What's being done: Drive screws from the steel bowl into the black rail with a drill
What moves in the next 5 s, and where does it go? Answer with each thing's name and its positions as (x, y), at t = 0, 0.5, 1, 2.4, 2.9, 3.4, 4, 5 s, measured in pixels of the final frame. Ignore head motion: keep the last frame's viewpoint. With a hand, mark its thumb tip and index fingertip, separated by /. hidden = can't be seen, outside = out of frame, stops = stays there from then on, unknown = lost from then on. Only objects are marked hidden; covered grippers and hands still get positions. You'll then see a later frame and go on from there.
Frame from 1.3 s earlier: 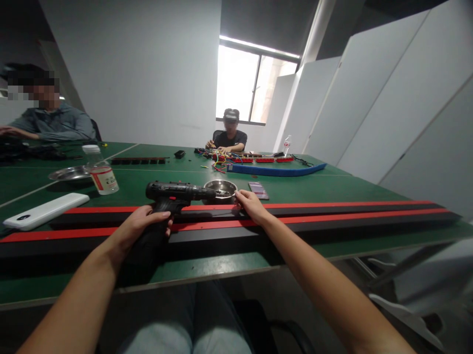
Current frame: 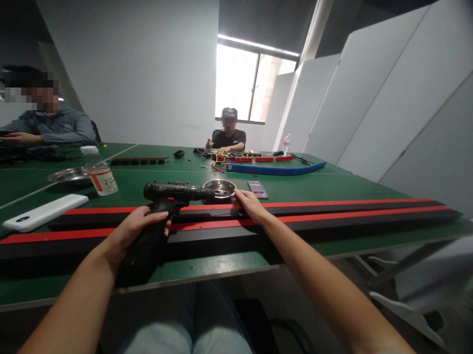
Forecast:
black cordless drill: (166, 201) (166, 201) (166, 201) (150, 189) (188, 163) (207, 158) (215, 157) (213, 157)
small dark screw: (235, 195) (235, 195) (234, 195) (213, 208) stops
left hand: (172, 214)/(169, 218) (172, 214)/(169, 218) (172, 214)/(169, 219) (154, 205)/(147, 206) (184, 176)/(181, 172) (201, 163)/(197, 159) (205, 170)/(201, 159) (205, 170)/(196, 158)

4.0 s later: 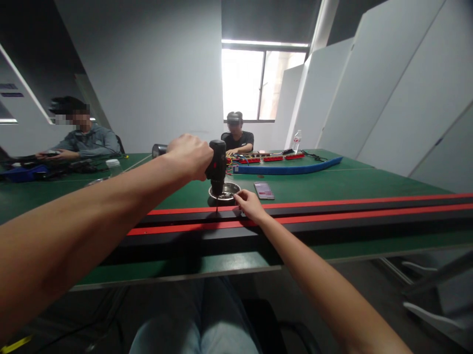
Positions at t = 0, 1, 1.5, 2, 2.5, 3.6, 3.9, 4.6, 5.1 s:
black cordless drill: (214, 162) (213, 163) (204, 168) (166, 190) (179, 199) (174, 200) (176, 199) stops
left hand: (205, 175)/(201, 166) (205, 175)/(198, 164) (202, 180)/(198, 171) (180, 205)/(172, 208) (186, 202)/(187, 207) (184, 203)/(184, 209) stops
right hand: (233, 195)/(235, 200) (236, 192)/(237, 197) (285, 198)/(285, 202) (285, 199)/(286, 204) (274, 199)/(275, 204) (221, 201)/(216, 200) unknown

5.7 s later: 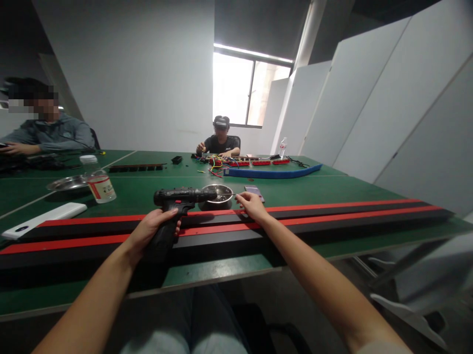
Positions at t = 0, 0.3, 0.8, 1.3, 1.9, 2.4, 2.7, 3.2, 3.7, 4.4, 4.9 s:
black cordless drill: (173, 206) (174, 206) (173, 206) (174, 206) (176, 203) (193, 194) (214, 173) (241, 163) (225, 171) (158, 198) (159, 200)
small dark screw: (236, 196) (239, 195) (237, 196) (237, 197) (236, 196) (241, 212) (242, 212) (241, 214) (241, 214) hidden hidden
left hand: (180, 212)/(180, 217) (180, 213)/(179, 219) (180, 213)/(180, 219) (181, 215)/(180, 220) (184, 211)/(183, 217) (198, 204)/(192, 206) (212, 185)/(211, 180) (228, 178)/(228, 168) (219, 190)/(217, 174) (170, 209)/(164, 210) (168, 210)/(164, 213)
right hand: (235, 195)/(236, 202) (236, 192)/(241, 202) (235, 193)/(240, 204) (235, 193)/(240, 204) (236, 193)/(241, 203) (245, 188)/(246, 196) (244, 190)/(246, 197) (243, 190)/(246, 198) (236, 196)/(237, 199) (220, 194)/(221, 195) (215, 191)/(219, 196)

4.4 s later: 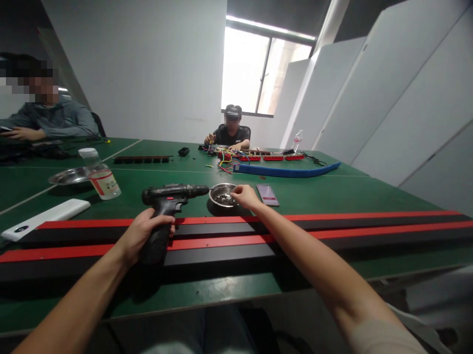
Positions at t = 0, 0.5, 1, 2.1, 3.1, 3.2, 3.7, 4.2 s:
black cordless drill: (165, 204) (165, 206) (171, 210) (172, 211) stops
left hand: (178, 217)/(172, 217) (176, 219)/(171, 220) (180, 223)/(175, 223) (180, 225)/(175, 227) (180, 226)/(173, 227) (180, 227)/(173, 228) (176, 230)/(172, 234) (178, 229)/(172, 231)
right hand: (231, 195)/(232, 196) (226, 191)/(230, 197) (279, 189)/(275, 186) (272, 191)/(267, 187) (272, 190)/(266, 188) (271, 190)/(264, 187) (268, 192)/(262, 185) (267, 192)/(262, 185)

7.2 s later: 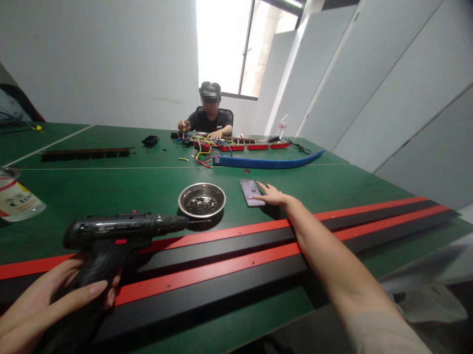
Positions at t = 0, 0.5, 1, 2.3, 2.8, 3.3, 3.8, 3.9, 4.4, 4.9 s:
black cordless drill: hidden hidden hidden (75, 242) (74, 240) (64, 241) (64, 245) (79, 247) (143, 257) (145, 261)
small dark screw: hidden hidden hidden hidden hidden hidden (206, 206) (223, 207) (246, 220) (246, 222)
right hand: (252, 197)/(258, 182) (253, 190)/(260, 180) (255, 182)/(256, 173) (190, 210)/(188, 207) (182, 227)/(181, 226) (178, 226)/(181, 227) (207, 211)/(203, 205) (221, 212)/(222, 205) (245, 218)/(246, 213) (244, 219)/(243, 213)

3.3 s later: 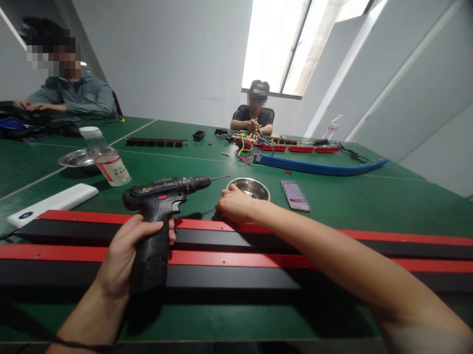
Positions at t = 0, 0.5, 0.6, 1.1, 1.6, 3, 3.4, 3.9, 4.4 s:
black cordless drill: (157, 205) (162, 206) (171, 210) (213, 230) (214, 233) (217, 228) (229, 205) (275, 189) (326, 170)
small dark screw: hidden (255, 199) (272, 203) (295, 220) (295, 223) (295, 221) (304, 248) (304, 252) (305, 255)
left hand: (167, 225)/(169, 217) (174, 230)/(172, 220) (181, 234)/(179, 225) (215, 256)/(210, 241) (214, 258)/(210, 242) (219, 255)/(216, 243) (225, 230)/(225, 215) unknown
right hand: (223, 213)/(225, 215) (255, 204)/(252, 198) (270, 207)/(270, 201) (295, 218)/(295, 214) (295, 219)/(290, 213) (297, 213)/(294, 219) stops

